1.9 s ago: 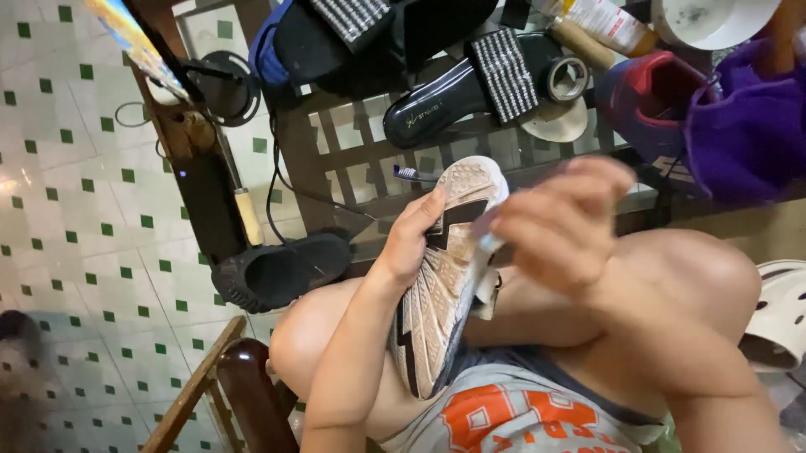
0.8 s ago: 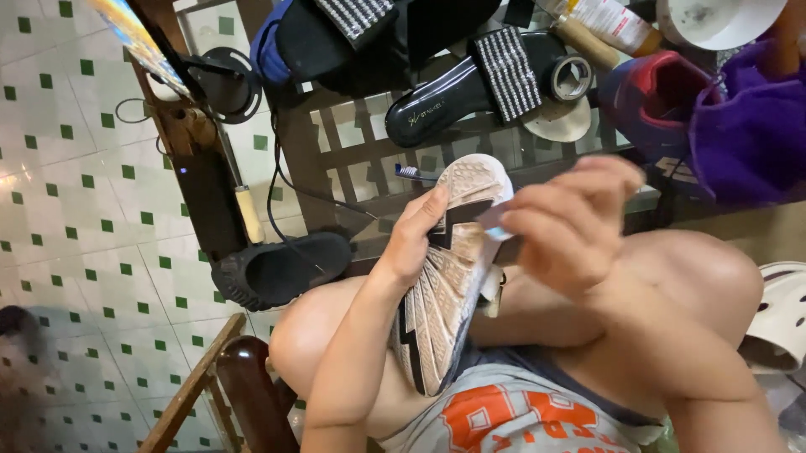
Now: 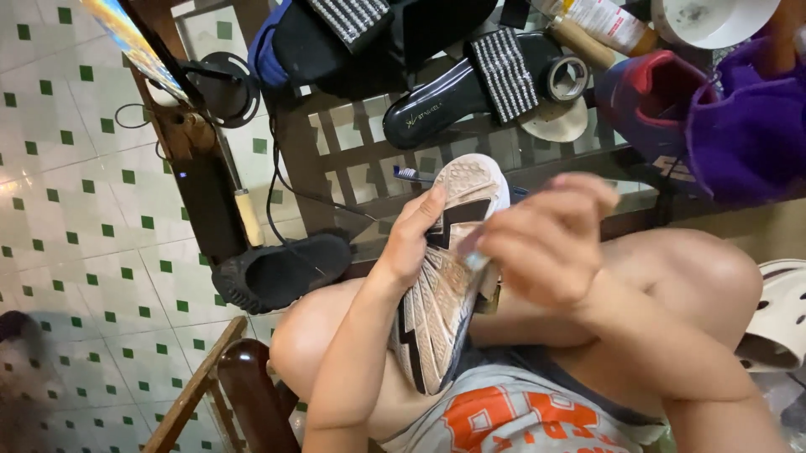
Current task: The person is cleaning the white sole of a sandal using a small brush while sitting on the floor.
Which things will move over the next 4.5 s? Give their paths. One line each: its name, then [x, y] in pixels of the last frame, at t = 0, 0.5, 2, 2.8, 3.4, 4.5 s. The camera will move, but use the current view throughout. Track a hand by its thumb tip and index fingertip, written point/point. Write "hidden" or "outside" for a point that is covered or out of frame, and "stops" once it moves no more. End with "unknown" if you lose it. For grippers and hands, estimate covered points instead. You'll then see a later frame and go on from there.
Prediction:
maroon sanding block with blue end: [508, 225] [492, 246] [478, 249] [464, 276] [524, 238] [542, 205]
right hand: [489, 251]/[482, 241] [457, 288]/[467, 270] [435, 283]/[450, 273] [441, 308]/[441, 312] [513, 253]/[502, 256] [535, 211]/[523, 228]

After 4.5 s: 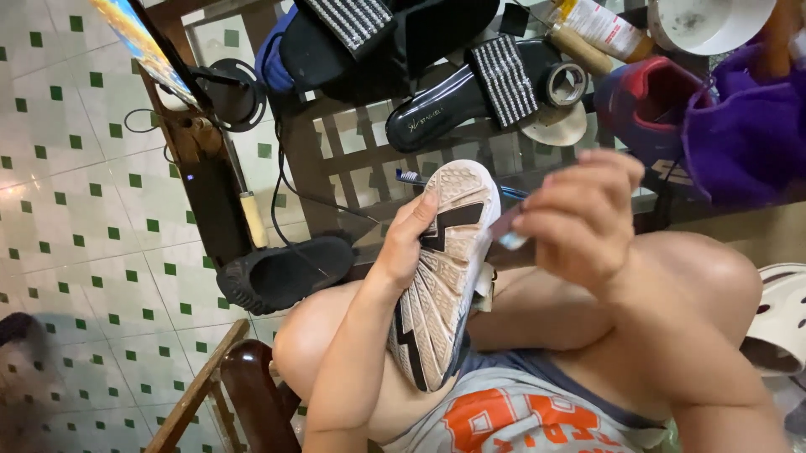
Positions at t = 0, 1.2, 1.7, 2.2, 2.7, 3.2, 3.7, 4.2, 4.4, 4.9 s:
maroon sanding block with blue end: [536, 205] [531, 187] [517, 203] [520, 201] [503, 222] [526, 215] [540, 197] [493, 232] [531, 208] [579, 183]
right hand: [530, 211]/[518, 228] [521, 220]/[509, 217] [484, 254]/[492, 238] [500, 232]/[498, 228] [462, 269]/[477, 256] [495, 249]/[497, 234] [536, 212]/[507, 211] [450, 260]/[465, 250] [523, 235]/[507, 218] [592, 204]/[571, 188]

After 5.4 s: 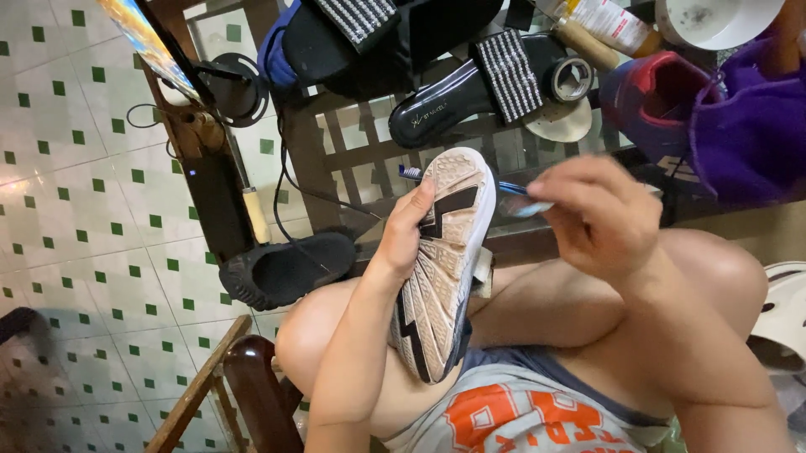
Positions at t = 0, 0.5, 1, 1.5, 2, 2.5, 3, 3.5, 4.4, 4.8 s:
maroon sanding block with blue end: [554, 195] [491, 234] [492, 240] [526, 216] [494, 237] [463, 267] [494, 242] [526, 206] [537, 189] [544, 192]
left hand: [429, 181]/[462, 177] [430, 172]/[461, 178] [434, 180]/[464, 173] [432, 177]/[464, 172] [435, 177]/[467, 171] [433, 175]/[467, 175] [429, 177]/[459, 170] [434, 175]/[469, 170] [445, 181]/[491, 189] [445, 183]/[485, 189]
right hand: [550, 193]/[536, 191] [494, 236]/[472, 252] [441, 273]/[470, 255] [482, 249]/[506, 219] [456, 270]/[476, 245] [422, 295]/[447, 276] [441, 280]/[470, 252] [490, 225]/[505, 213] [538, 189]/[517, 195] [545, 190]/[525, 200]

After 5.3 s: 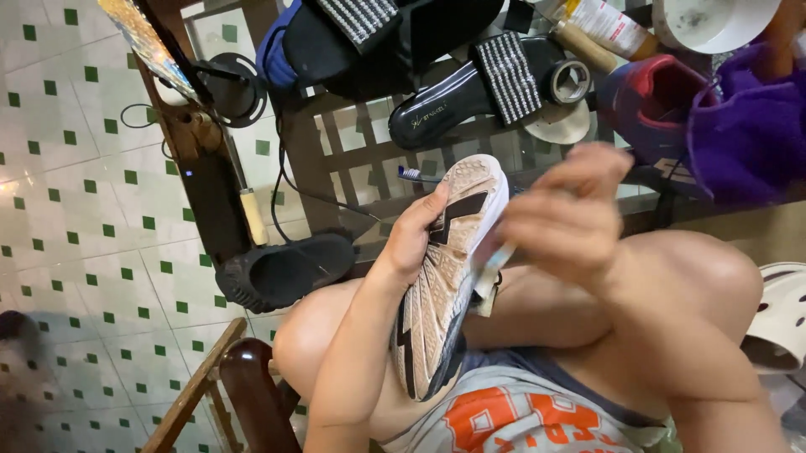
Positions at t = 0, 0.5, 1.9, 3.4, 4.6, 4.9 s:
white shoe with tan and black sole: [446, 277] [447, 277] [448, 275] [447, 263] stops
maroon sanding block with blue end: [519, 223] [494, 252] [508, 244] [487, 241] [503, 225] [525, 214]
left hand: [443, 185]/[479, 193] [446, 186]/[482, 192] [444, 185]/[480, 189] [437, 174]/[471, 176] stops
right hand: [497, 244]/[505, 230] [471, 269]/[474, 260] [462, 273]/[484, 255] [435, 272]/[467, 253] [463, 251]/[480, 235] [511, 223]/[504, 230]

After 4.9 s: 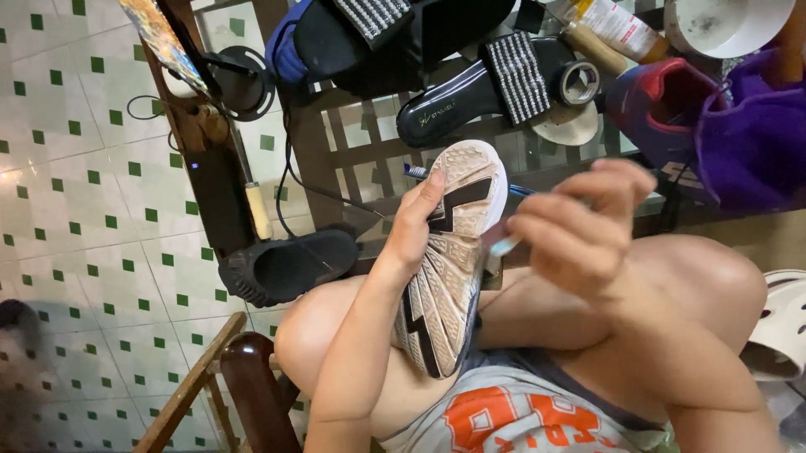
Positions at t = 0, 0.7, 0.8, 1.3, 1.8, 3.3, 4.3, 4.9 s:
maroon sanding block with blue end: [531, 214] [481, 253] [519, 226] [524, 210] [496, 246] [512, 224] [517, 235] [517, 231]
left hand: [445, 170]/[475, 173] [442, 172]/[475, 175] [440, 173]/[473, 172] [443, 173]/[477, 174] [440, 173]/[477, 175] [446, 176]/[481, 177] [453, 182]/[490, 191] [448, 181]/[485, 193]
right hand: [518, 222]/[510, 229] [437, 289]/[459, 277] [489, 251]/[497, 238] [507, 236]/[504, 217] [448, 282]/[468, 262] [469, 258]/[491, 236] [493, 272]/[498, 246] [483, 279]/[501, 246]

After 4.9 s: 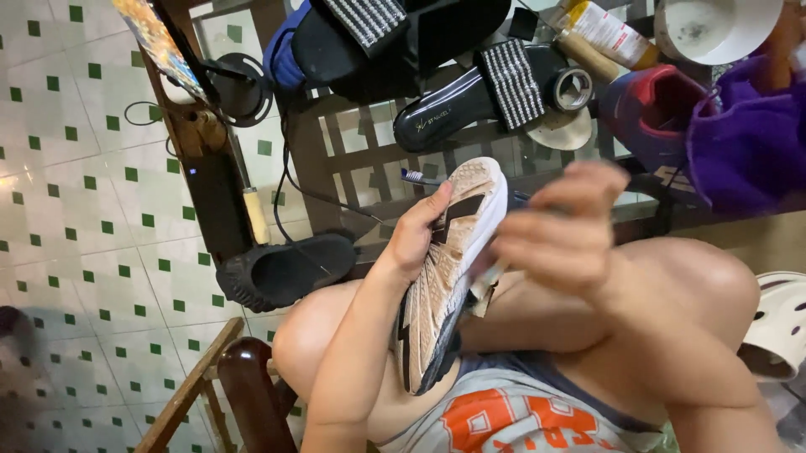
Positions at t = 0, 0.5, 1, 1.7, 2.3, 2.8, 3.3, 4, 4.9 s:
maroon sanding block with blue end: [514, 235] [483, 274] [513, 245] [476, 261] [526, 217] [501, 233] [468, 267] [527, 208] [484, 249]
right hand: [480, 283]/[498, 250] [457, 303]/[465, 293] [478, 281]/[492, 257] [443, 285]/[458, 278] [508, 244]/[508, 227] [457, 273]/[484, 247] [432, 300]/[450, 285] [502, 237]/[507, 216] [437, 279]/[464, 265]

